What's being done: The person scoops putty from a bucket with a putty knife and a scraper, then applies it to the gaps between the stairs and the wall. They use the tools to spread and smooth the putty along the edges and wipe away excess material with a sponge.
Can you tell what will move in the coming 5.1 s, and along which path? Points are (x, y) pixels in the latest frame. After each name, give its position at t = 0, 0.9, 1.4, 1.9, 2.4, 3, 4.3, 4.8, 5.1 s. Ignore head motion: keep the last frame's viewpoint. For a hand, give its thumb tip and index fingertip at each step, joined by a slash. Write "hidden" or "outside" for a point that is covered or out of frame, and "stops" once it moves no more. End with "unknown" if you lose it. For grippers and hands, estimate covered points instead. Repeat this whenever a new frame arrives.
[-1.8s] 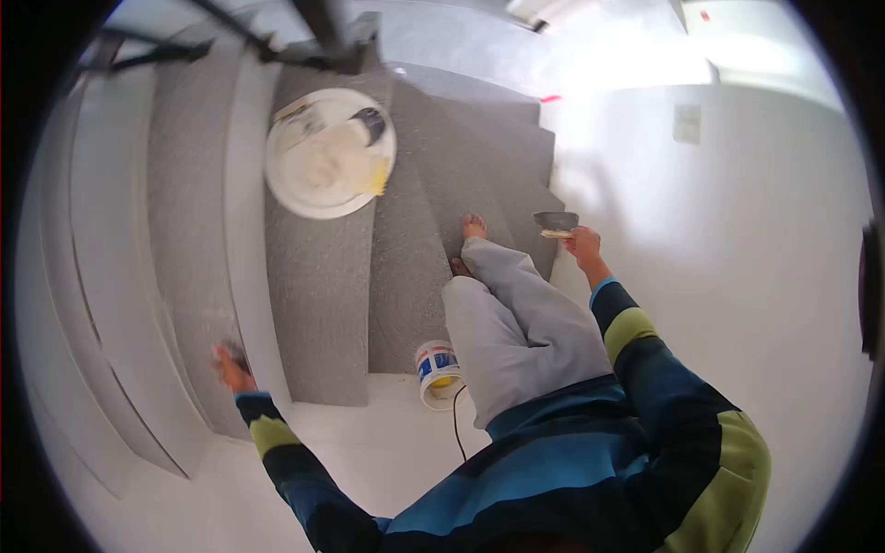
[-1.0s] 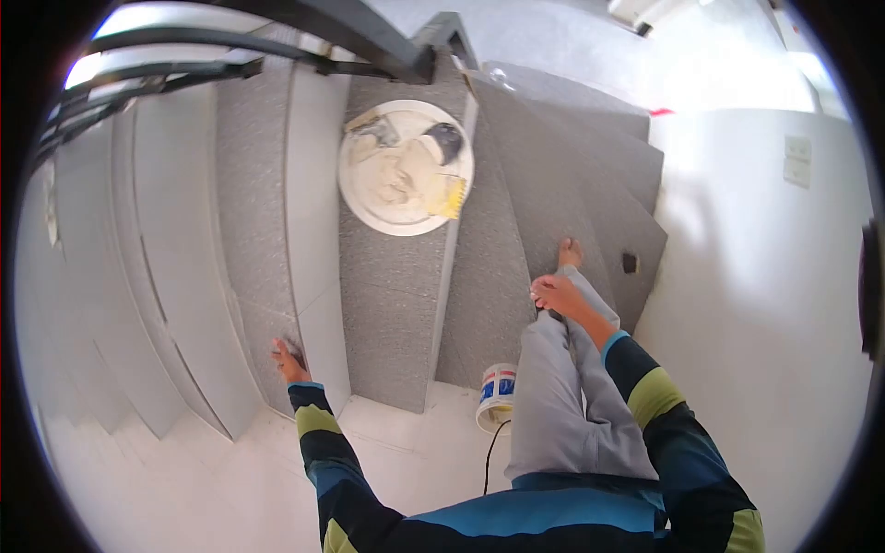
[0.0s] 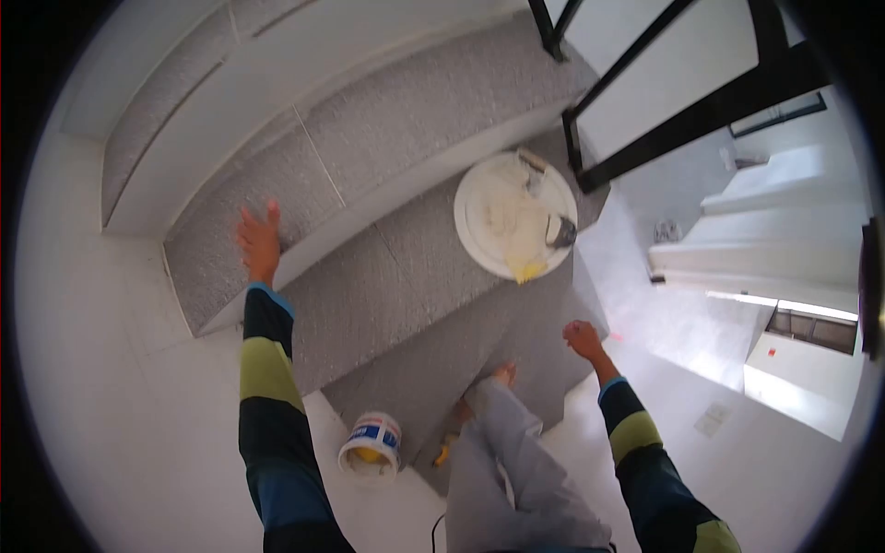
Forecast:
dark blue putty knife: (560, 231) (560, 231) (559, 231) (568, 230) (568, 219) (568, 219) (597, 239) (549, 94) (358, 37)
wide putty-covered metal scraper: (526, 171) (526, 171) (526, 171) (526, 171) (526, 171) (522, 167) (346, 521) (338, 102) (317, 64)
yellow plastic spreader: (526, 265) (526, 265) (526, 265) (525, 270) (521, 246) (524, 269) stops
left hand: (274, 202)/(243, 206) (501, 331)/(496, 327) (531, 281)/(532, 284) (520, 279)/(523, 286) (511, 254)/(510, 259) (493, 245)/(474, 238) outside/(313, 521) (300, 72)/(320, 74) (294, 40)/(313, 44)
right hand: (563, 328)/(564, 331) (588, 269)/(593, 254) (565, 235)/(575, 221) (567, 230)/(569, 223) (540, 236)/(537, 235) (535, 161)/(534, 151) (602, 237)/(594, 226) (574, 111)/(564, 70) (404, 44)/(363, 20)

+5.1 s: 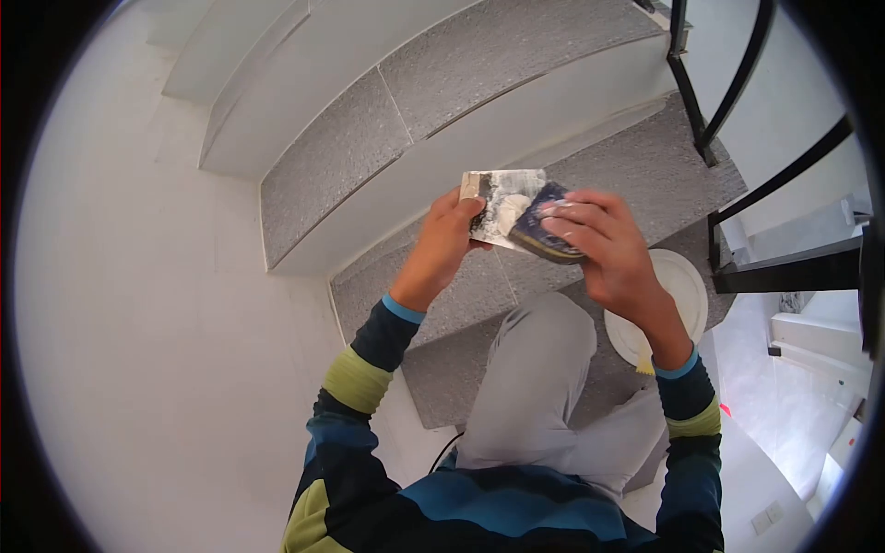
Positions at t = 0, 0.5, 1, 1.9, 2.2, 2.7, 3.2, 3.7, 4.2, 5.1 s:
dark blue putty knife: (548, 225) (466, 167) (447, 150) (446, 149) (448, 153) (419, 134) (474, 131) (483, 135) (515, 128) (525, 125)
wide putty-covered metal scraper: (501, 206) (373, 77) (412, 64) (415, 57) (413, 58) (406, 56) (404, 51) (405, 49) (436, 63) (421, 56)
left hand: (481, 194)/(497, 191) (354, 78)/(372, 71) (398, 52)/(413, 51) (400, 54)/(413, 52) (399, 54)/(413, 52) (393, 53)/(404, 50) (395, 55)/(403, 52) (393, 55)/(403, 49) (412, 56)/(430, 49) (400, 55)/(418, 48)
right hand: (586, 241)/(554, 222) (482, 182)/(465, 164) (452, 163)/(437, 153) (450, 165)/(438, 154) (458, 168)/(444, 155) (427, 148)/(427, 132) (486, 145)/(470, 130) (496, 147)/(478, 134) (532, 144)/(512, 129) (536, 143)/(525, 123)

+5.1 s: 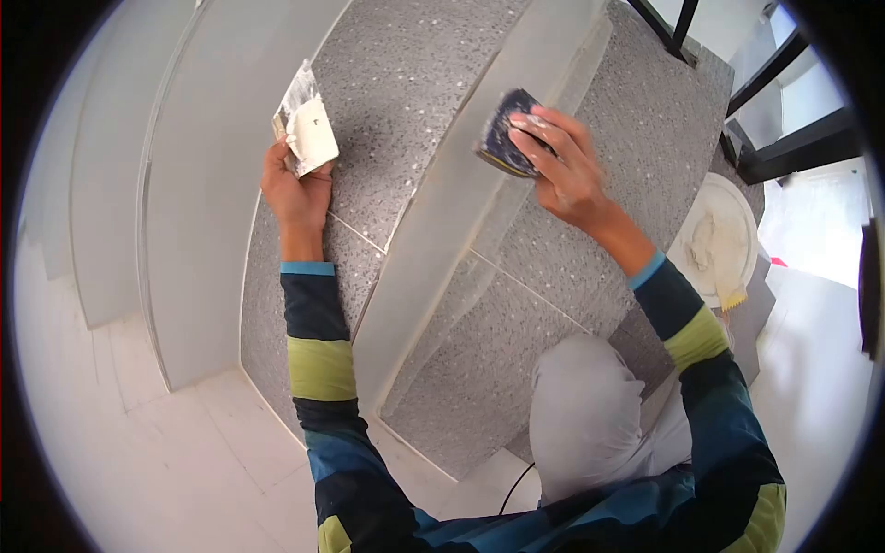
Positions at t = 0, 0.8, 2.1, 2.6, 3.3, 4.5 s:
dark blue putty knife: (510, 134) (508, 128) (538, 72) (514, 24) (529, 70) (747, 288)
wide putty-covered metal scraper: (306, 123) (303, 124) (297, 126) (290, 126) (285, 130) (300, 127)
right hand: (537, 151)/(514, 131) (533, 143)/(507, 129) (561, 88)/(536, 68) (545, 45)/(536, 25) (529, 87)/(533, 62) (751, 303)/(745, 280)

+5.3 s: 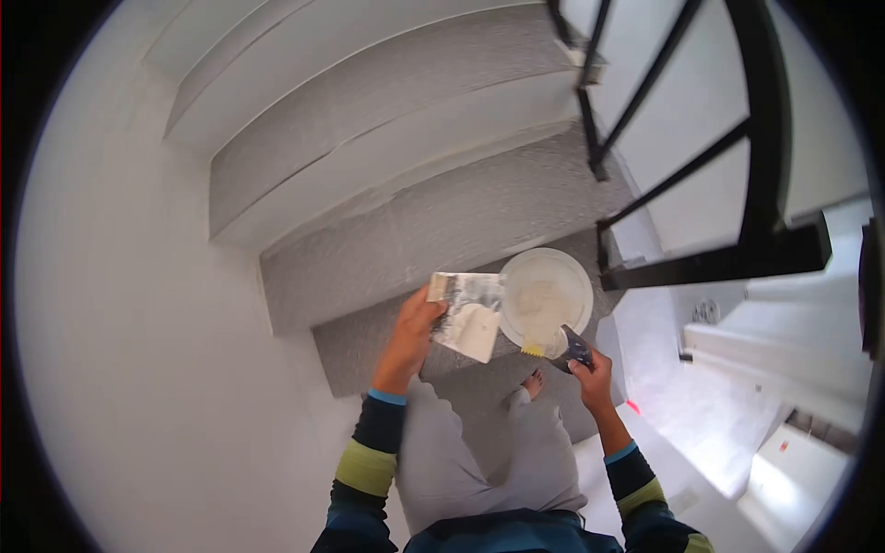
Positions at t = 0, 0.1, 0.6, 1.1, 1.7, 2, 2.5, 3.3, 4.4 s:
dark blue putty knife: (571, 350) (566, 345) (515, 272) (428, 309) (335, 249) (321, 249) (320, 249) (319, 247) (337, 237)
wide putty-covered metal scraper: (466, 314) (459, 318) (429, 305) (400, 321) (359, 330) (356, 328) (369, 310) stops
left hand: (442, 297)/(455, 282) (433, 306)/(445, 293) (410, 310)/(414, 300) (389, 325)/(391, 318) (345, 344)/(349, 335) (343, 344)/(345, 332) (352, 324)/(361, 313) (354, 327)/(360, 318) (357, 325)/(357, 323)
right hand: (569, 360)/(566, 345) (564, 353)/(560, 341) (517, 284)/(511, 273) (449, 296)/(425, 306) (342, 253)/(327, 251) (326, 254)/(314, 254) (326, 255)/(313, 253) (328, 254)/(314, 253) (344, 243)/(330, 241)

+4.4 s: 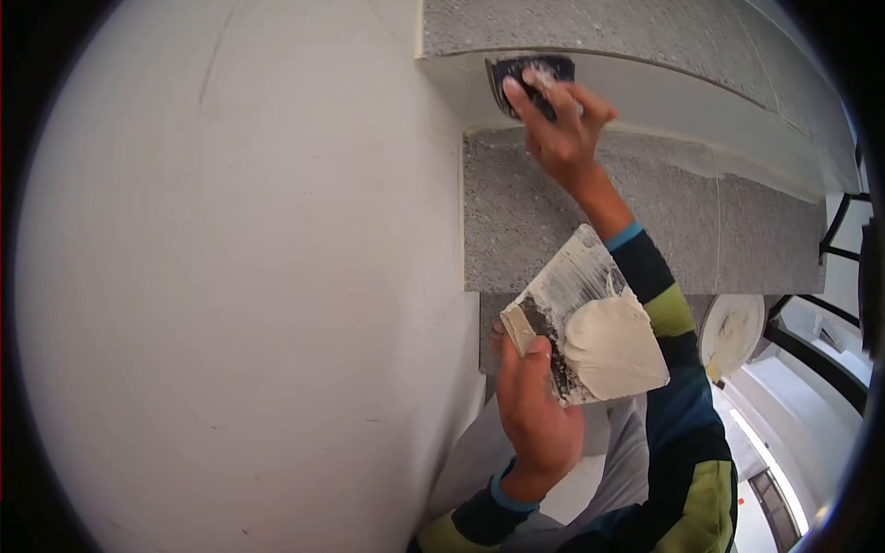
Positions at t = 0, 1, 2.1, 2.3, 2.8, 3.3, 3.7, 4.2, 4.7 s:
dark blue putty knife: (528, 86) (594, 96) (453, 107) (463, 96) (713, 131) (644, 97) (637, 93) (662, 98) (695, 256)
wide putty-covered metal scraper: (586, 321) (585, 324) (593, 342) (587, 340) (593, 347) (584, 342) (578, 339) (571, 336) (584, 319)
left hand: (560, 348)/(537, 323) (530, 341)/(541, 304) (527, 361)/(552, 304) (519, 358)/(549, 307) (540, 363)/(574, 316) (535, 352)/(568, 325) (529, 351)/(559, 323) (529, 344)/(555, 326) (540, 330)/(543, 289)
right hand: (532, 106)/(511, 86) (594, 112)/(576, 95) (472, 100)/(454, 95) (486, 86)/(471, 84) (711, 134)/(709, 128) (642, 115)/(643, 87) (632, 108)/(632, 85) (658, 110)/(657, 90) (709, 281)/(699, 257)

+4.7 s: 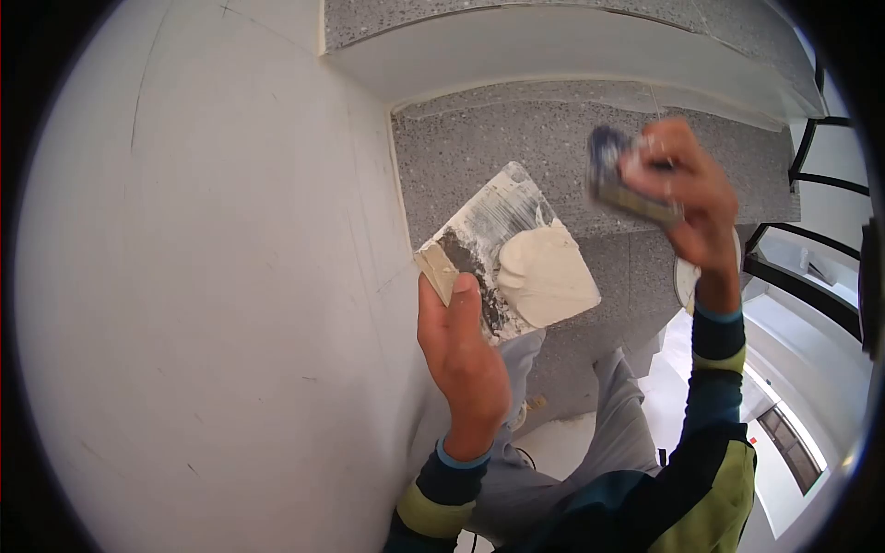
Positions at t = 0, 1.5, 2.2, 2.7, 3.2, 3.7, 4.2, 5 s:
dark blue putty knife: (625, 176) (631, 41) (625, 40) (652, 44) (679, 55) (687, 64) (716, 86) (444, 34)
wide putty-covered metal scraper: (509, 257) (491, 266) (493, 266) (501, 270) (485, 272) (473, 275) (484, 271) (496, 280)
left hand: (460, 274)/(463, 236) (433, 287)/(446, 242) (435, 288)/(450, 245) (435, 290)/(459, 248) (427, 291)/(448, 250) (414, 293)/(431, 249) (421, 295)/(438, 248) (438, 312)/(444, 252)
right hand: (650, 203)/(625, 173) (629, 57)/(627, 33) (621, 55)/(617, 34) (646, 59)/(646, 36) (672, 66)/(674, 45) (688, 76)/(685, 54) (710, 91)/(716, 84) (447, 51)/(462, 33)

